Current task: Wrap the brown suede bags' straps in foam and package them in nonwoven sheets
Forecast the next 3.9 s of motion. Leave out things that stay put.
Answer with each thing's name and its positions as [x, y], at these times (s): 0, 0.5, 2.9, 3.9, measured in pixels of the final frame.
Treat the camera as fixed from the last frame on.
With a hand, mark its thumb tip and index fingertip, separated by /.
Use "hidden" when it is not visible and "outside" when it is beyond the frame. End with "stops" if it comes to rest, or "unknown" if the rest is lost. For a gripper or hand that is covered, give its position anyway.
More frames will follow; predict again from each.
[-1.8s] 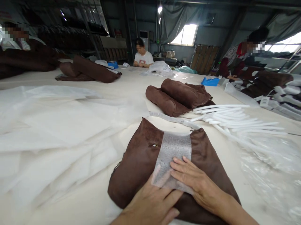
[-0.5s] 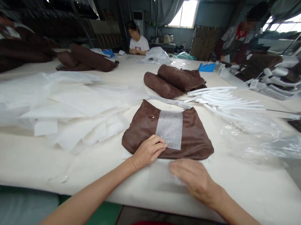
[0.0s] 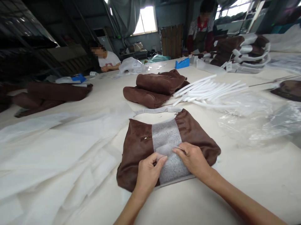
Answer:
long white wrapping strip: [169, 152] [167, 149] [171, 141] [170, 148]
left hand: [166, 158]/[164, 166] [163, 152]/[159, 158] [183, 167]/[176, 146] [183, 169]/[173, 150]
right hand: [176, 149]/[181, 155] [164, 184]/[166, 155] outside [175, 143]/[175, 143]

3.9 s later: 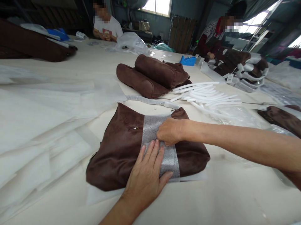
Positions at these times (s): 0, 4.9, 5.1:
right hand: [166, 142]/[166, 142] [161, 148]/[165, 148] [178, 147]/[181, 149]

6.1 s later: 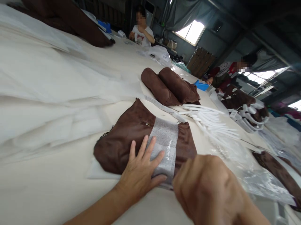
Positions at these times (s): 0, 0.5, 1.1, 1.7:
left hand: [166, 177]/[163, 154] [165, 179]/[164, 155] [165, 177]/[162, 155] [148, 177]/[153, 154]
right hand: outside [159, 144]/[162, 148] [155, 136]/[162, 133] [157, 162]/[156, 141]

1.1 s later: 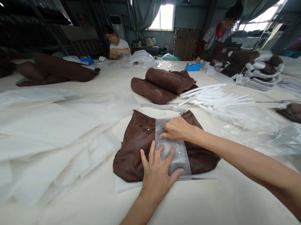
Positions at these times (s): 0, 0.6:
left hand: [182, 169]/[174, 151] [168, 174]/[164, 153]
right hand: [160, 136]/[166, 131] [169, 159]/[163, 140]

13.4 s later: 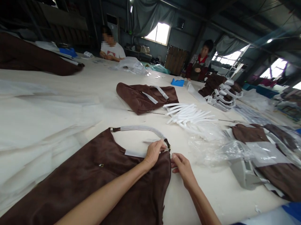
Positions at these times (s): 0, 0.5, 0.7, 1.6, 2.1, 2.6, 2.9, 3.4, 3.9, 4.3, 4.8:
brown suede shoulder bag: [101, 187] [111, 182] [120, 178] [136, 151] [132, 143] [128, 145] [133, 146] [143, 148] [145, 149] [127, 170] [124, 176]
clear plastic bag: [216, 149] [216, 149] [216, 149] [216, 149] [216, 148] [216, 146] [215, 144] [222, 147] [228, 148] stops
small white foam sheet: hidden hidden hidden hidden hidden hidden hidden hidden [224, 159] [248, 184] [189, 148]
left hand: [162, 140]/[165, 148] [159, 145]/[155, 152] [159, 140]/[154, 146] [183, 149]/[178, 154] [177, 146]/[174, 147] [176, 146]/[174, 148] [177, 146]/[175, 147] [179, 147]/[174, 149] [181, 150]/[175, 148] [177, 149]/[173, 151] [174, 151]/[171, 152]
right hand: [173, 152]/[171, 155] [168, 161]/[169, 167] [170, 162]/[172, 169] [179, 173]/[172, 176] [209, 140]/[209, 135] unknown

